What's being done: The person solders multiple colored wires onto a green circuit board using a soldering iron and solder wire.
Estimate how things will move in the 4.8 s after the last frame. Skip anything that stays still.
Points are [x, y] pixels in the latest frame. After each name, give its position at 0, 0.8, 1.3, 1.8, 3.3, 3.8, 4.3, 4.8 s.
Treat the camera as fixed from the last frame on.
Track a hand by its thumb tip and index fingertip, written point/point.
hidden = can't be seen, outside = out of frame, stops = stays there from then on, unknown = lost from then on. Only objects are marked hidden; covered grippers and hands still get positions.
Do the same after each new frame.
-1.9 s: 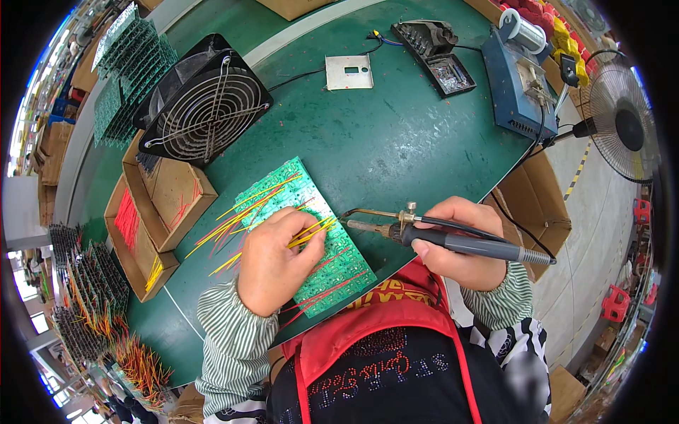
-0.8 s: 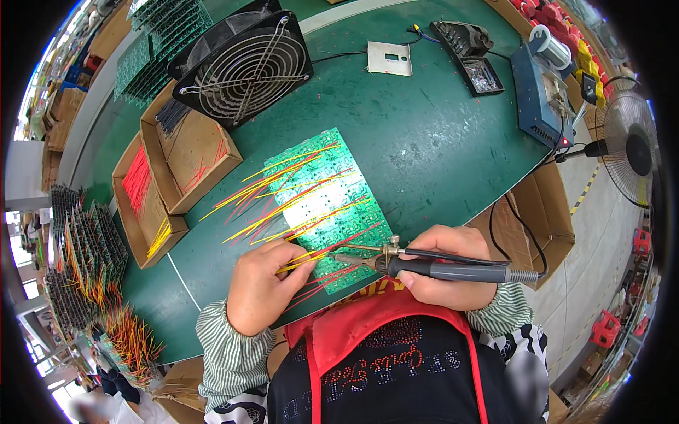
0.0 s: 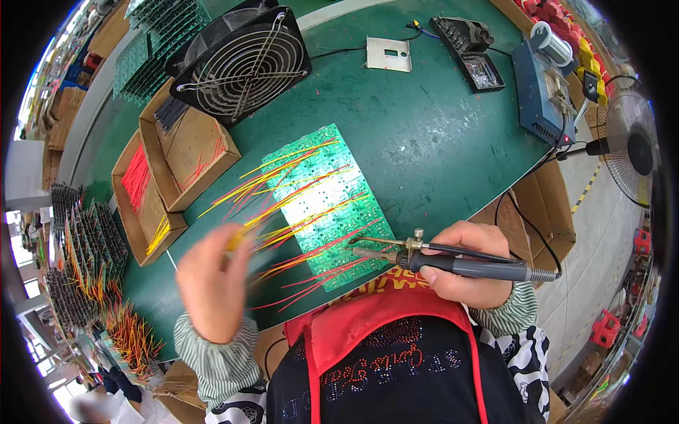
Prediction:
gray soldering iron: [451, 265] [454, 256] [470, 252] [472, 250] [492, 246] [452, 295] [440, 292] [456, 289]
bunch of yellow wires: [237, 237] [312, 251] [330, 243] [334, 239] [343, 238] [305, 288] [304, 290] [288, 278]
left hand: [241, 240]/[233, 235] [325, 255]/[318, 250] [340, 247]/[332, 241] [343, 245]/[336, 238] [356, 236]/[347, 234] [317, 288]/[311, 286] [319, 290]/[313, 287] [278, 282]/[275, 275]
right hand: [424, 272]/[432, 253] [427, 263]/[434, 245] [447, 258]/[454, 241] [448, 257]/[455, 239] [472, 253]/[478, 234] [426, 302]/[434, 285] [412, 299]/[419, 282] [431, 299]/[439, 278]

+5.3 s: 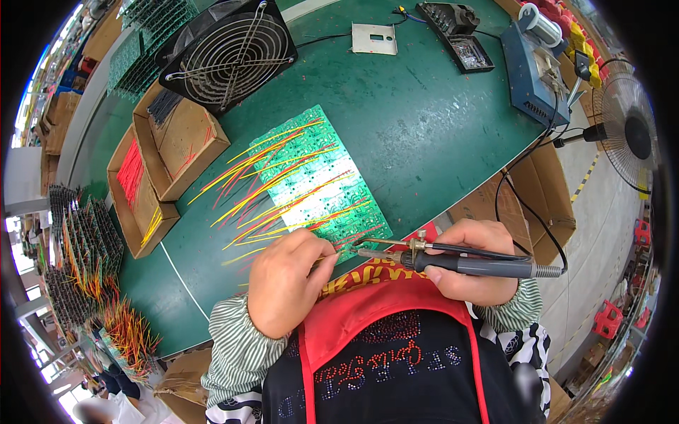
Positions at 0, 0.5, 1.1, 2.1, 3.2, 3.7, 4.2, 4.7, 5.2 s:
gray soldering iron: [456, 264] [460, 255] [470, 237] [472, 229] [478, 247] [478, 254] [473, 253] [494, 248] [489, 247]
few yellow wires: hidden hidden hidden [141, 196] hidden [337, 249] [335, 251] [369, 236] [372, 234]
left hand: [332, 262]/[326, 257] [326, 261]/[323, 255] [158, 209]/[154, 206] [143, 200]/[143, 202] [192, 214]/[187, 211] [347, 253]/[341, 250] [345, 253]/[340, 251] [362, 243]/[356, 240] [362, 242]/[359, 239]
right hand: [431, 271]/[438, 250] [437, 266]/[443, 244] [450, 248]/[455, 227] [453, 239]/[458, 222] [455, 256]/[462, 236] [453, 261]/[461, 244] [448, 262]/[454, 243] [471, 257]/[477, 236] [466, 254]/[472, 237]

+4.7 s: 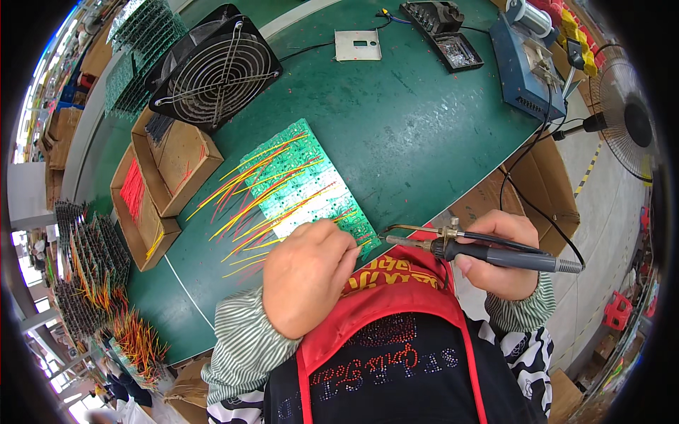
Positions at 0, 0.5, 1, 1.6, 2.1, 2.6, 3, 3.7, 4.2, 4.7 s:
gray soldering iron: [484, 253] [479, 252] [480, 236] [455, 190] [438, 168] [433, 163] [442, 172] [421, 167] [402, 163] [358, 160]
bunch of black wires: hidden hidden hidden hidden hidden [172, 121] [170, 127] [189, 140] [208, 164] [230, 189]
left hand: [351, 252]/[345, 250] [352, 252]/[348, 249] [352, 252]/[347, 247] [174, 223]/[174, 220] [176, 126]/[173, 122] [174, 124]/[171, 122] [163, 129]/[162, 127] [189, 148]/[188, 145] [254, 186]/[245, 186] [246, 192]/[239, 186]
right hand: [459, 264]/[466, 242] [455, 261]/[461, 243] [453, 246]/[459, 224] [426, 202]/[431, 184] [410, 174]/[417, 160] [403, 167]/[411, 154] [411, 176]/[420, 166] [392, 176]/[397, 157] [370, 172]/[375, 150] [325, 174]/[331, 156]

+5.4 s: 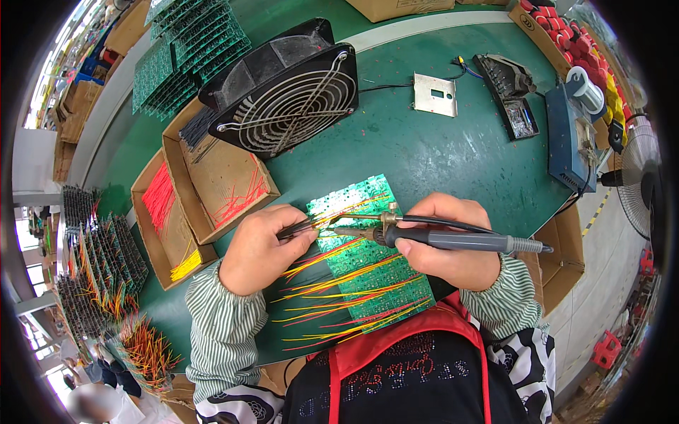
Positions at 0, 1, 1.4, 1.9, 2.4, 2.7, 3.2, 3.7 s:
gray soldering iron: [435, 237] [452, 230] [466, 229] [479, 228] [473, 225] [485, 225] [498, 223] [491, 220]
bunch of black wires: [294, 229] [316, 222] [293, 221] [337, 216] [339, 212] [327, 211] [356, 202] [352, 201]
left hand: [310, 237]/[303, 229] [329, 229]/[320, 221] [310, 222]/[307, 211] [345, 220]/[341, 211] [348, 219]/[341, 212] [339, 212]/[332, 205] [365, 210]/[359, 201] [363, 210]/[353, 206]
right hand: [401, 246]/[408, 230] [424, 237]/[429, 222] [438, 236]/[442, 220] [453, 233]/[456, 219] [445, 230]/[449, 216] [457, 229]/[460, 215] [472, 227]/[476, 213] [466, 224]/[469, 210]

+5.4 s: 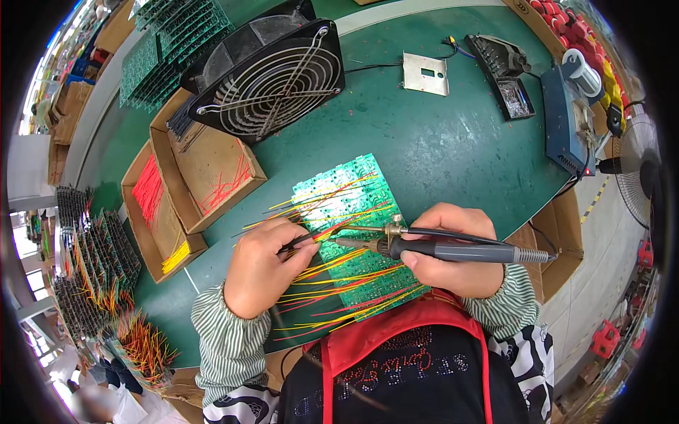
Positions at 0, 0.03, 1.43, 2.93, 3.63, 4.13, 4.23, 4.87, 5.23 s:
gray soldering iron: [438, 250] [439, 250] [466, 244] [482, 238] [495, 235] [501, 234] [498, 233] [507, 244] [470, 280]
bunch of black wires: [295, 245] [295, 245] [317, 236] [337, 223] [302, 219] [357, 215] [357, 215] [357, 218] [307, 273]
left hand: [311, 248]/[303, 242] [311, 249]/[303, 243] [329, 240]/[321, 233] [351, 226]/[341, 222] [322, 218]/[314, 210] [368, 218]/[361, 213] [370, 217]/[361, 212] [363, 221]/[356, 215] [316, 273]/[308, 268]
right hand: [408, 257]/[414, 240] [408, 257]/[415, 240] [435, 250]/[443, 232] [455, 245]/[460, 227] [471, 242]/[475, 224] [476, 238]/[480, 222] [474, 237]/[479, 221] [481, 248]/[487, 229] [443, 290]/[452, 267]

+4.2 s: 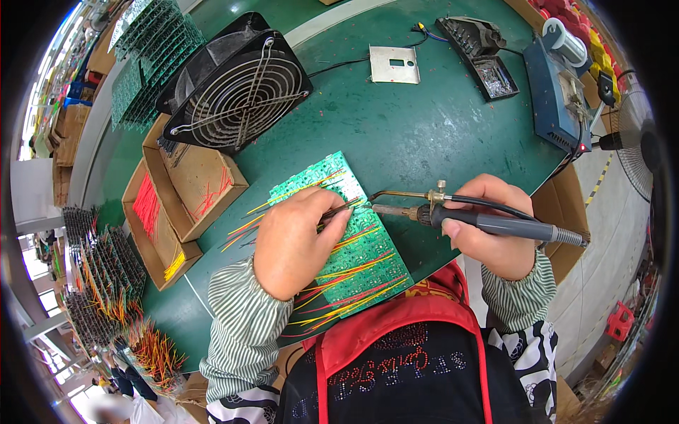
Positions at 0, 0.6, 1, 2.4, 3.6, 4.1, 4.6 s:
gray soldering iron: [476, 220] [487, 232] [447, 273] [451, 267] [471, 260] [467, 256] [486, 254]
bunch of black wires: [331, 213] [331, 217] [288, 272] [306, 267] hidden [325, 254] [256, 238]
left hand: [344, 215]/[336, 210] [337, 218]/[330, 213] [297, 272]/[289, 268] [317, 267]/[310, 263] [336, 259]/[334, 251] [339, 255]/[333, 250] [271, 232]/[265, 225]
right hand: [449, 227]/[455, 210] [457, 239]/[464, 218] [418, 284]/[427, 260] [422, 275]/[428, 257] [444, 267]/[450, 248] [437, 264]/[445, 247] [459, 261]/[466, 240]

